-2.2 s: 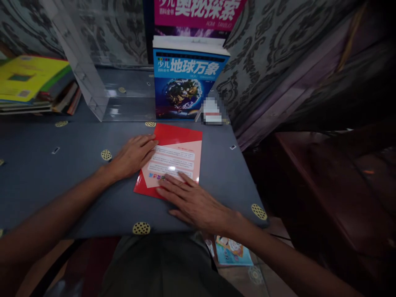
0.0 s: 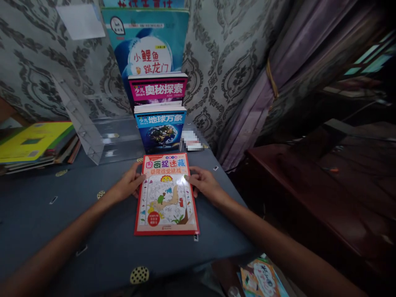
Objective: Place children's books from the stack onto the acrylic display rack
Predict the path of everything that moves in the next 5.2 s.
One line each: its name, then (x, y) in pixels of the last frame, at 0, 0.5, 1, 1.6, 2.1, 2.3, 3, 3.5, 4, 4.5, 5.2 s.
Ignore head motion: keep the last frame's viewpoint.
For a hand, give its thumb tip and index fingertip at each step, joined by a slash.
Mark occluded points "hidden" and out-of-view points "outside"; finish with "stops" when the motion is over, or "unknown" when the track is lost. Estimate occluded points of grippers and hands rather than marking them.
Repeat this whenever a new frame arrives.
red-bordered picture puzzle book: (166, 193) (167, 193) (167, 193) (167, 192) (169, 189) (169, 190) (151, 188) (148, 184) stops
left hand: (150, 177)/(147, 165) (150, 179)/(151, 170) (149, 179)/(152, 168) (156, 177)/(158, 169) (190, 209)/(198, 201) (193, 242)/(206, 234) (170, 211)/(171, 202) (167, 199)/(170, 187) (177, 189)/(172, 186) stops
right hand: (181, 176)/(182, 172) (167, 170)/(162, 162) (143, 175)/(142, 162) (188, 148)/(178, 157) (187, 150)/(177, 155) (186, 150)/(177, 155) (183, 155)/(177, 163) (181, 158)/(174, 168) (191, 157)/(181, 167) (191, 164)/(185, 175) (193, 164)/(183, 166)

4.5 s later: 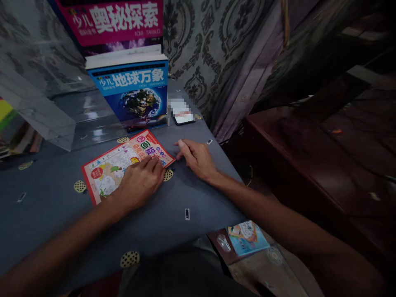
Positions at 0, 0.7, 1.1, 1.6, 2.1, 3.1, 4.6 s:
red-bordered picture puzzle book: (127, 168) (126, 170) (126, 171) (126, 169) (126, 190) (131, 181) (130, 174)
left hand: (163, 169)/(160, 168) (162, 170)/(160, 169) (163, 172)/(160, 170) (152, 172)/(154, 165) (159, 188)/(153, 173) (149, 224)/(155, 189) (146, 209)/(150, 198)
right hand: (178, 140)/(174, 154) (181, 140)/(171, 143) (173, 150)/(169, 158) (169, 166)/(167, 163) (168, 167)/(162, 155) (154, 152)/(151, 144) (163, 190)/(151, 187)

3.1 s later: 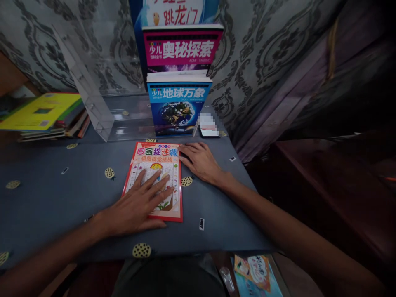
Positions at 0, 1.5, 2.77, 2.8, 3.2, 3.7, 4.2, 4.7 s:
red-bordered picture puzzle book: (153, 179) (158, 172) (156, 172) (156, 173) stops
left hand: (163, 224)/(175, 191) (166, 207)/(170, 198) (165, 205)/(170, 199) (165, 205)/(171, 199) (159, 185)/(166, 178) (152, 155)/(154, 148) (149, 154)/(153, 148) (131, 146)/(132, 137)
right hand: (178, 157)/(175, 150) (186, 193)/(173, 188) (180, 215)/(177, 216) (180, 216)/(177, 217) (173, 182)/(166, 176) (167, 156)/(170, 141) (168, 187)/(172, 155) unknown

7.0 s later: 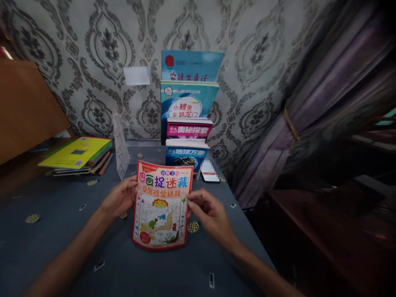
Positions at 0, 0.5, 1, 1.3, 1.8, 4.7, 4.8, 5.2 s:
red-bordered picture puzzle book: (161, 206) (158, 202) (137, 163) (124, 127) (121, 56) (140, 98) stops
left hand: (141, 185)/(147, 178) (134, 186)/(143, 179) (102, 152)/(108, 146) (83, 116)/(90, 104) (72, 35)/(73, 20) (123, 90)/(122, 90) (123, 92)/(122, 91) (123, 97)/(123, 97)
right hand: (187, 202)/(186, 203) (181, 199)/(182, 202) (161, 163)/(163, 163) (149, 122)/(152, 119) (148, 48)/(147, 39) (177, 129)/(171, 132) (178, 132)/(171, 135) (183, 160)/(175, 162)

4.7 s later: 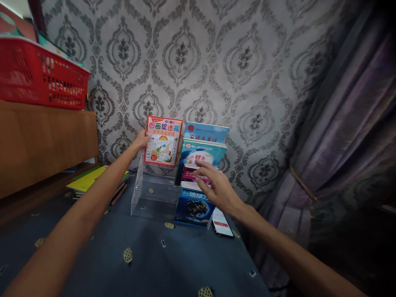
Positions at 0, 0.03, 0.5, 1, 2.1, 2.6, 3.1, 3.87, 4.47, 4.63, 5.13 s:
yellow book with red spine: (92, 178) (92, 178) (92, 178) (92, 178) (92, 178) (92, 178) (92, 178) (92, 178) (103, 178) (104, 179) (100, 187)
right hand: (197, 177)/(191, 178) (197, 179)/(191, 180) (199, 204)/(191, 205) (202, 210)/(195, 210) (205, 220)/(199, 219) (206, 224)/(200, 223) (205, 226)/(200, 227) (183, 253)/(178, 252) (171, 263)/(166, 265) stops

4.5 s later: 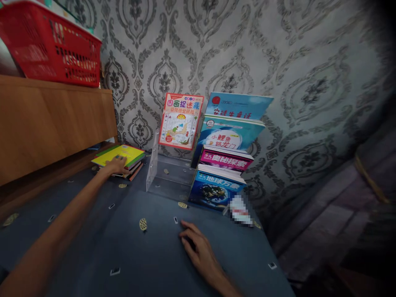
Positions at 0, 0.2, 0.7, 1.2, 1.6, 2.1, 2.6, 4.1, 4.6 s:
yellow book with red spine: (119, 156) (121, 157) (116, 163) (116, 185) (116, 205) (120, 218) (151, 232) (218, 273) (219, 274)
left hand: (130, 171)/(128, 161) (123, 174)/(128, 161) (117, 179)/(121, 175) unknown
right hand: (184, 239)/(179, 239) (184, 239)/(178, 239) (184, 241)/(178, 240) (184, 239)/(178, 240) (184, 240)/(178, 239) (183, 240)/(177, 239) (200, 224)/(194, 220) (179, 239)/(174, 223) (189, 240)/(183, 226)

